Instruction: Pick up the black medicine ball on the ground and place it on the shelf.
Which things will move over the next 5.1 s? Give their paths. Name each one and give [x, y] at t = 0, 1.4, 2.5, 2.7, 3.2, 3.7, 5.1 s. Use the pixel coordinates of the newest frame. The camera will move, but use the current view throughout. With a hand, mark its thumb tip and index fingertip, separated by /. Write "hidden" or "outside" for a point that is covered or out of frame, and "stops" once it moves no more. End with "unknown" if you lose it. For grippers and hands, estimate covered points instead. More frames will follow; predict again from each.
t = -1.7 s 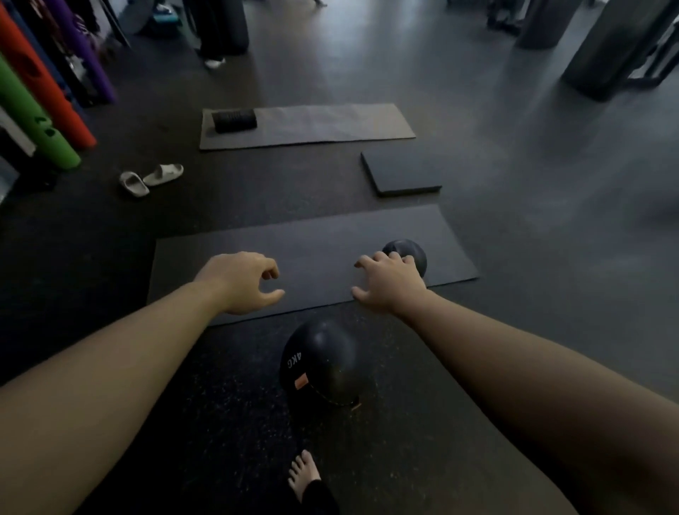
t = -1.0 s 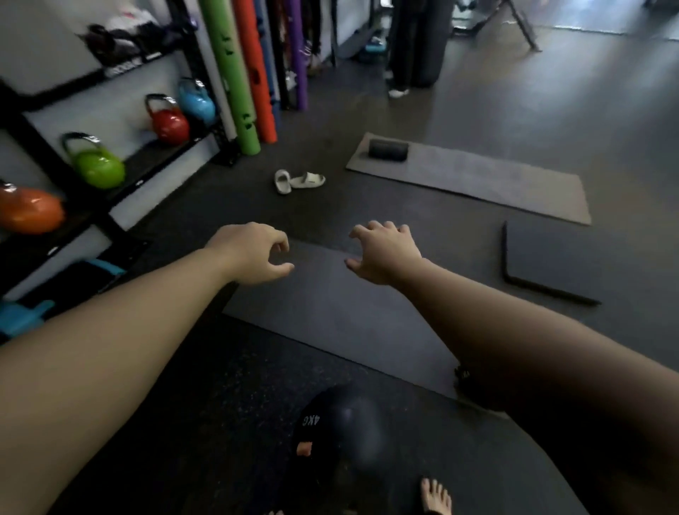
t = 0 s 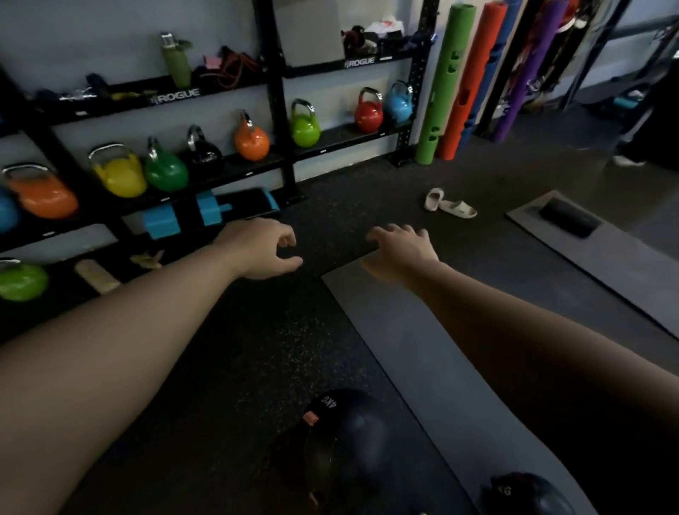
large black 4KG medicine ball with orange tag: [348, 451] [349, 437] [277, 382] [207, 312] outside outside outside
left hand: [305, 261]/[294, 245] [302, 426]/[300, 437] [222, 370]/[222, 376] [126, 293]/[131, 294] outside outside outside
right hand: [362, 257]/[368, 234] [347, 395]/[357, 387] [285, 345]/[295, 320] [218, 265]/[235, 235] outside outside outside

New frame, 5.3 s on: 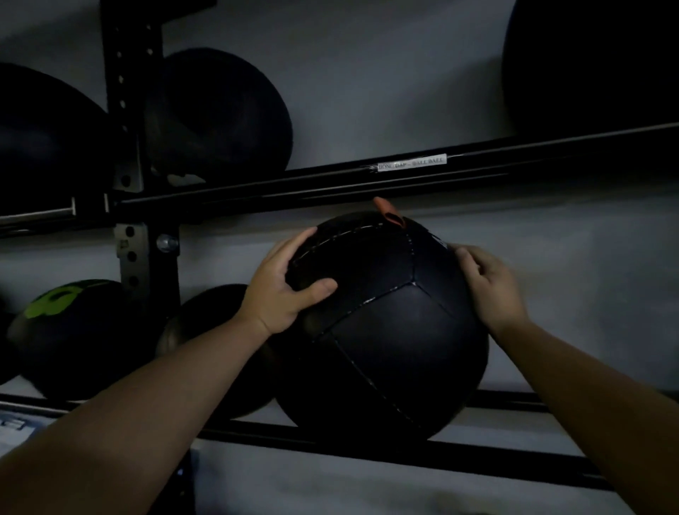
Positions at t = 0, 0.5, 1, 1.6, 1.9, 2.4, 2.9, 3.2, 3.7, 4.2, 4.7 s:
large black 4KG medicine ball with orange tag: [380, 331] [365, 334] [342, 325] stops
left hand: [338, 279]/[315, 233] [305, 341]/[285, 273] outside/[98, 473] unknown
right hand: [461, 250]/[444, 251] [476, 307]/[500, 258] unknown

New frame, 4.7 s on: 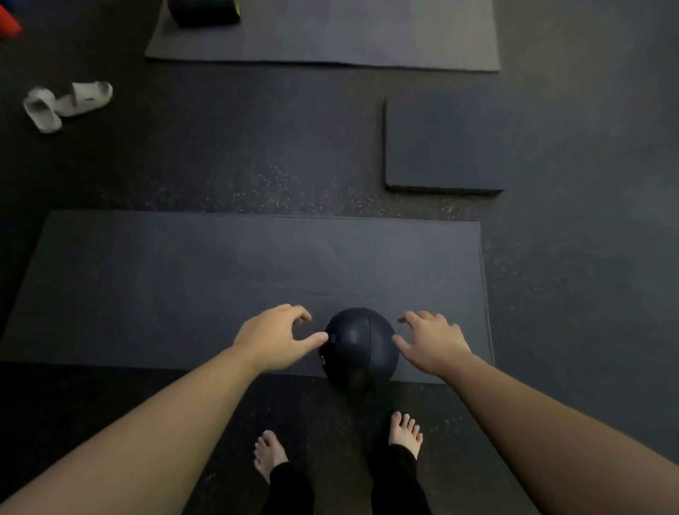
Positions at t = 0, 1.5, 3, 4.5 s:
small black medicine ball: [360, 348] [144, 304] hidden hidden
left hand: [329, 332]/[313, 316] [16, 290]/[38, 290] unknown
right hand: [393, 332]/[400, 318] [101, 276]/[139, 226] unknown

